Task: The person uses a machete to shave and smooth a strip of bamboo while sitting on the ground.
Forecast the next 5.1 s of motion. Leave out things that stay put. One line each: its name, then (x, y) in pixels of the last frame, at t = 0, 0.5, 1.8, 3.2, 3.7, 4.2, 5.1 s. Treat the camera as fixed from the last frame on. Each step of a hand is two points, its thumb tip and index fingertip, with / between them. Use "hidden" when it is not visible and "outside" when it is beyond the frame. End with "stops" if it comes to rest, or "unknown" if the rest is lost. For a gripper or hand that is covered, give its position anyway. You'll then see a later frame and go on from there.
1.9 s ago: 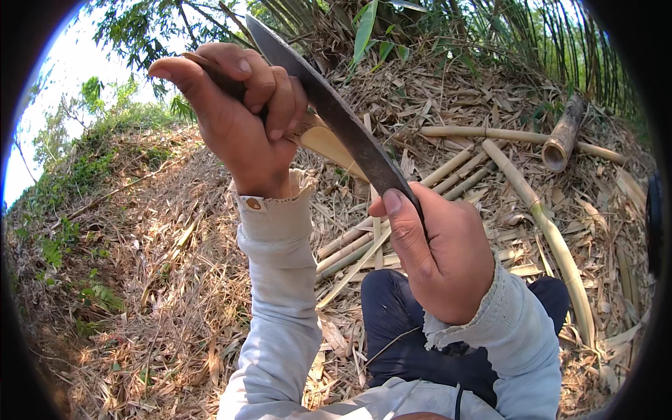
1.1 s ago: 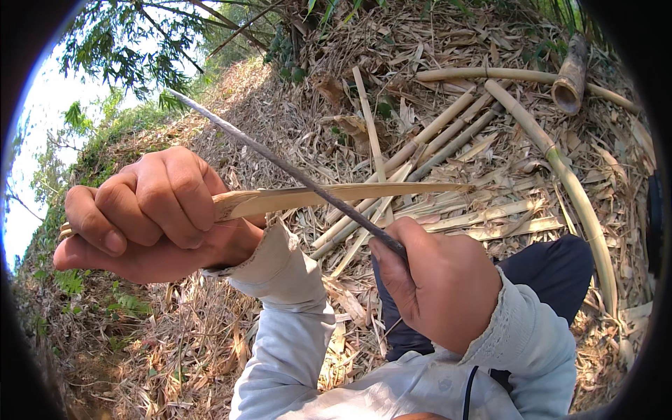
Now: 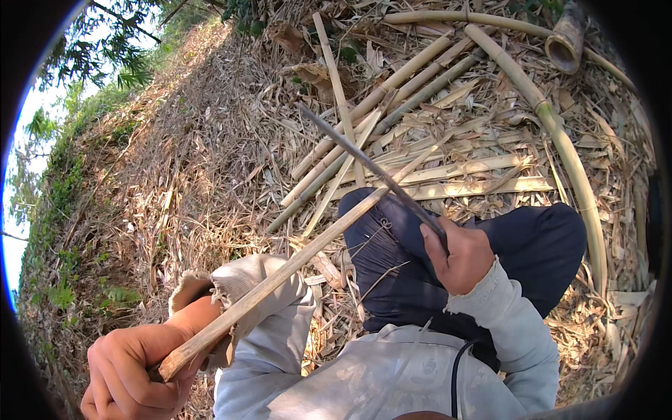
dark steel machete: (386, 180) (402, 179) (402, 152) (399, 143) (422, 140) (439, 137) (414, 140)
long split bamboo strip: (336, 229) (349, 213) (322, 146) (329, 120) (330, 120) (341, 115) (336, 122)
left hand: outside (138, 408)/(142, 396) (22, 231)/(48, 222) unknown
right hand: (417, 250)/(425, 241) (435, 224)/(443, 218) (420, 184)/(425, 185) (421, 171)/(429, 176) (428, 173)/(433, 178) (433, 166)/(440, 175) (437, 166)/(441, 174)

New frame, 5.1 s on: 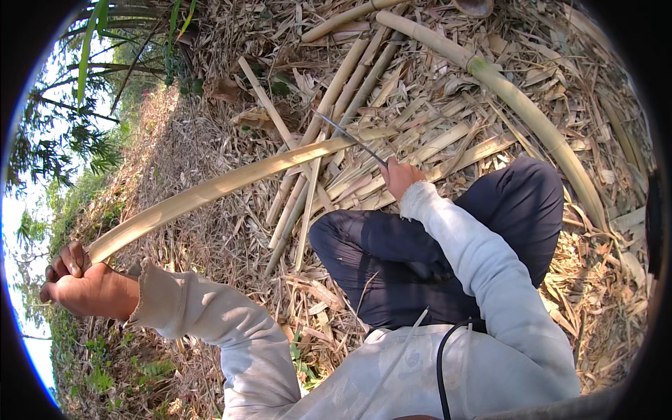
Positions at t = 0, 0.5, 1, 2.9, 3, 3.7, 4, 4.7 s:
dark steel machete: (362, 146) (409, 136) (374, 141) (240, 237) (239, 240) (246, 211) (248, 221) (266, 229)
long split bamboo strip: (268, 167) (254, 169) (157, 233) (167, 293) (171, 289) (192, 284) (207, 275) (244, 262)
left hand: (41, 293)/(59, 271) (35, 300)/(48, 275) (27, 306)/(36, 281) (73, 391)/(77, 364) (76, 392)/(80, 365) outside/(97, 396) (102, 416)/(110, 391) outside/(115, 401)
right hand: (392, 162)/(400, 168) (417, 158)/(422, 162) (384, 172)/(393, 176) (311, 291)/(310, 281) (311, 296)/(308, 286) (297, 268)/(304, 256) (306, 272)/(309, 263) (320, 258)/(322, 251)

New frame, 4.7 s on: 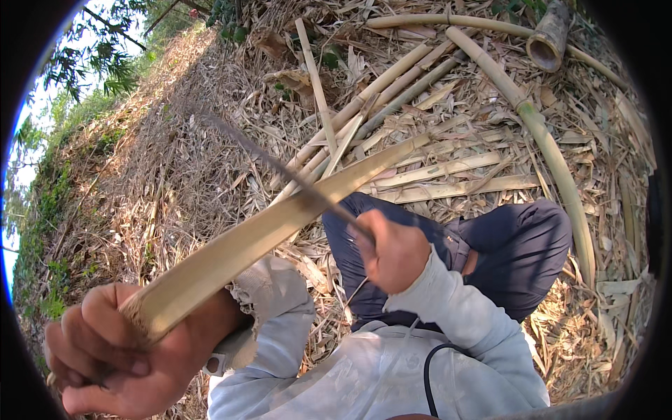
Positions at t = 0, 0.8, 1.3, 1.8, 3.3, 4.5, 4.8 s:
dark steel machete: (308, 189) (356, 160) (369, 164) (362, 152) (441, 162) (500, 102) (488, 136)
long split bamboo strip: (294, 213) (303, 192) (301, 189) (304, 160) (168, 171) (570, 136) (504, 102)
right hand: (358, 235)/(362, 228) (388, 208)/(396, 204) (391, 206)/(403, 207) (388, 192)/(398, 194) (436, 182)/(444, 194) (455, 170)/(460, 162) (459, 160)/(462, 172)

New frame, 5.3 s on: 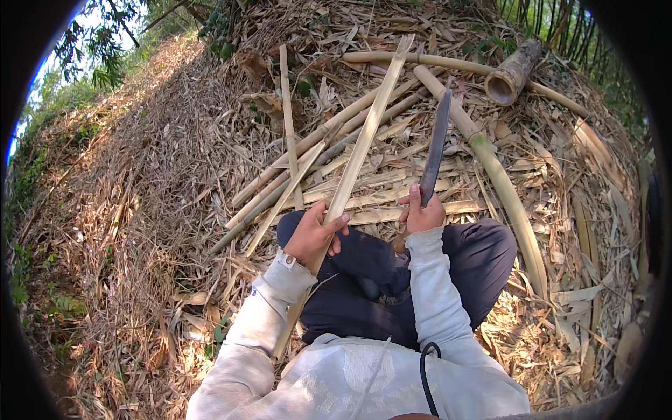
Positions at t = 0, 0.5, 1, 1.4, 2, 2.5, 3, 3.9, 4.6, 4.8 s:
dark steel machete: (434, 160) (315, 218) (343, 245) (340, 250) (372, 194) (368, 196) (318, 272) (365, 222) (420, 149) (401, 180)
long split bamboo strip: (348, 184) (335, 210) (376, 204) (378, 198) (371, 205) (370, 206) (361, 210) (360, 209) (379, 220) (385, 221)
left hand: (348, 216)/(344, 211) (321, 227)/(337, 239) (351, 250)/(365, 264) (353, 258)/(357, 273) (347, 264)/(349, 281) (342, 263)/(347, 283) (338, 249)/(349, 274) (329, 272)/(336, 287) (324, 308)/(328, 324) (348, 325)/(337, 312)
right hand: (414, 187)/(411, 196) (343, 249)/(354, 234) (369, 264)/(392, 245) (366, 260)/(394, 241) (396, 219)/(424, 215) (393, 222)/(418, 225) (345, 285)/(376, 266) (390, 247)/(417, 231) (445, 183)/(459, 194) (428, 203)/(450, 197)

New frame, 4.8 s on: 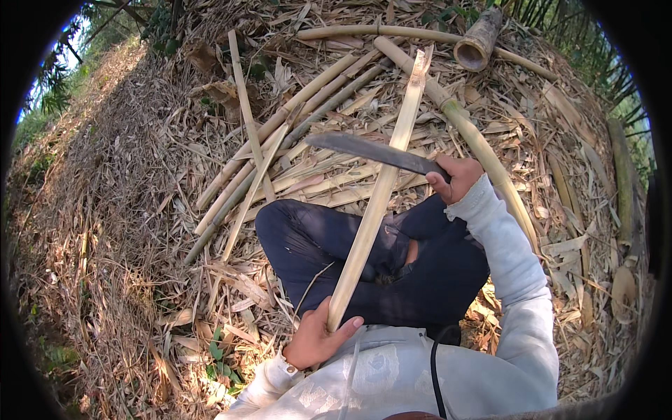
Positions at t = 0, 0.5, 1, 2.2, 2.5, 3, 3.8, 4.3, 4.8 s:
dark steel machete: (388, 155) (412, 118) (329, 248) (348, 214) (409, 120) (414, 138) (323, 204) (327, 197) (321, 242)
long split bamboo strip: (378, 202) (351, 197) (341, 207) (353, 208) (352, 205) (376, 211) (367, 207) (362, 195) (362, 192)
left hand: (362, 321)/(344, 308) (337, 290)/(340, 295) (336, 258)/(341, 262) (338, 286)/(331, 277) (328, 277)/(317, 254) (344, 273)/(337, 260) (334, 235)/(360, 271) (313, 212)/(356, 227) (339, 222)/(363, 240)
right hand: (424, 177)/(441, 169) (434, 154)/(443, 170) (357, 269)/(387, 254) (381, 228)/(409, 218) (418, 166)/(413, 191) (388, 188)/(396, 199) (359, 237)/(365, 233) (349, 252)/(350, 254) (361, 273)/(374, 243)

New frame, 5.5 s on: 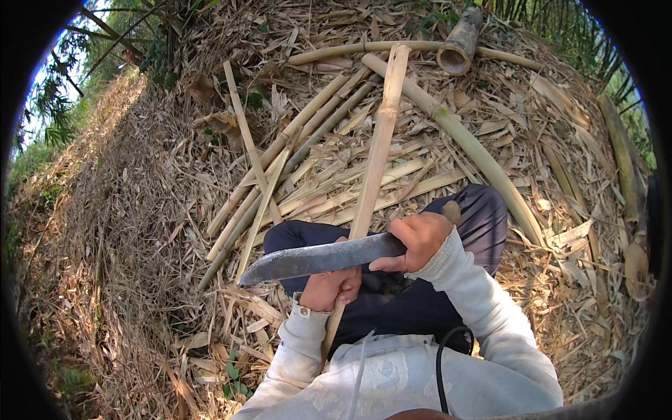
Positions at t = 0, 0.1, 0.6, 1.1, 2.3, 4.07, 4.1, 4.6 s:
dark steel machete: (336, 256) (351, 214) (360, 198) (397, 117) (432, 29) (411, 103) (414, 99) (397, 156)
long split bamboo strip: (366, 205) (372, 201) (387, 207) (395, 201) (401, 199) (373, 208) (374, 210) (379, 214)
left hand: (357, 255)/(358, 257) (357, 258)/(361, 263) (376, 279)/(382, 268) (385, 287)/(379, 284) (381, 305)/(367, 304) (375, 278)/(368, 271) (375, 278)/(367, 272) (378, 282)/(368, 280)
right hand: (372, 266)/(405, 236) (386, 234)/(424, 212) (412, 207)/(449, 187) (435, 173)/(462, 162) (473, 95)/(490, 106) (462, 129)/(461, 143) (463, 125)/(463, 138) (453, 161)/(470, 168)

